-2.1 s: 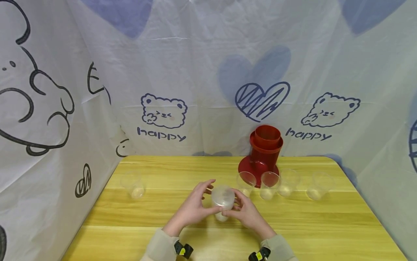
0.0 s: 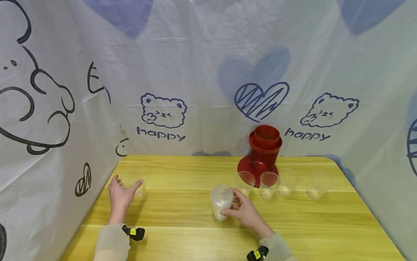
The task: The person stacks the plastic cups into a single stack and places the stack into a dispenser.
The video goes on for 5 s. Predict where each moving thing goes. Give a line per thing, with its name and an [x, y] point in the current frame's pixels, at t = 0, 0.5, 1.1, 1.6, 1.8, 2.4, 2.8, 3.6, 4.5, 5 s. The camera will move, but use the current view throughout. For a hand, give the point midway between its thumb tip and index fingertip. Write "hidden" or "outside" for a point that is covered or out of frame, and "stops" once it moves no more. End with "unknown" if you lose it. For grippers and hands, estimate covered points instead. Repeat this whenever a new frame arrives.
clear plastic cup: [134, 186] [135, 186] [153, 184] [173, 181] [185, 182] [210, 183] [220, 184] [222, 193] [221, 197] [221, 197]
left hand: [132, 175] [133, 174] [151, 170] [174, 169] [184, 169] [209, 171] [217, 174] [220, 185] [219, 189] [219, 191]

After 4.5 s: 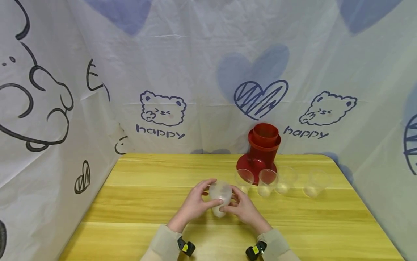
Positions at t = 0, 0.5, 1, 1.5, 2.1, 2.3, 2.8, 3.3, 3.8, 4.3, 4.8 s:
clear plastic cup: [244, 181] [244, 181] [244, 181] [244, 181] [244, 181] [244, 181] [244, 182] [244, 182] [246, 180] [248, 177] [247, 173]
right hand: [219, 192] [219, 192] [220, 192] [229, 189] [240, 175] [240, 173] [239, 173] [239, 174] [242, 172] [245, 169] [244, 164]

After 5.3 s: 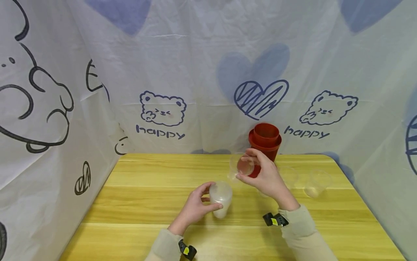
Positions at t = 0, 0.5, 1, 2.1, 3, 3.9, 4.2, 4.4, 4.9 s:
clear plastic cup: [240, 167] [231, 173] [225, 180] [222, 191] [222, 194] stops
right hand: [238, 162] [230, 167] [224, 172] [221, 183] [221, 187] [222, 186] [223, 186] [229, 184] [254, 174]

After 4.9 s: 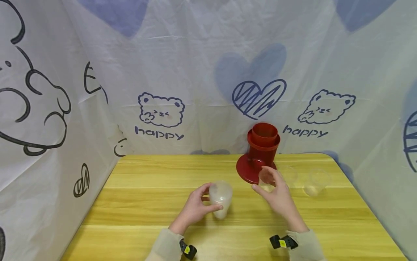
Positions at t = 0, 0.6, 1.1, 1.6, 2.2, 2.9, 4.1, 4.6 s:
clear plastic cup: [267, 182] [267, 183] [266, 183] [261, 183] [261, 183] [260, 183] [255, 182] [252, 177]
right hand: [253, 174] [265, 171] [262, 170] [258, 171] [257, 173] [257, 174] [252, 173] [249, 166]

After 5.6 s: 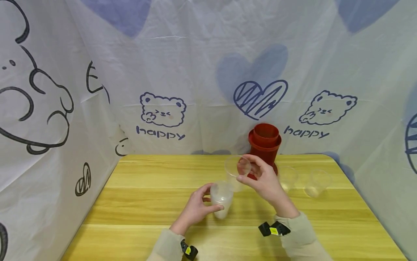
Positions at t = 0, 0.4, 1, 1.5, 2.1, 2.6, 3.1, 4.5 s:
clear plastic cup: [237, 173] [230, 175] [225, 183] [223, 189] [222, 192] stops
right hand: [236, 165] [230, 166] [224, 174] [224, 179] [223, 184] [222, 185] [222, 186] [235, 180]

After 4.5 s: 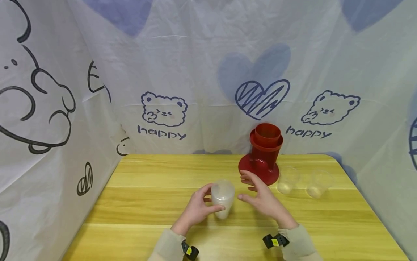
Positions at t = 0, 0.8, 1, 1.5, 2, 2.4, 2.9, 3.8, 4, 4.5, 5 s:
clear plastic cup: [288, 181] [288, 181] [288, 181] [288, 181] [288, 181] [287, 181] [286, 181] [279, 183] [276, 182] [267, 180] [256, 177]
right hand: [236, 180] [265, 165] [273, 163] [283, 165] [284, 168] [283, 169] [283, 171] [275, 172] [273, 171] [265, 169] [255, 167]

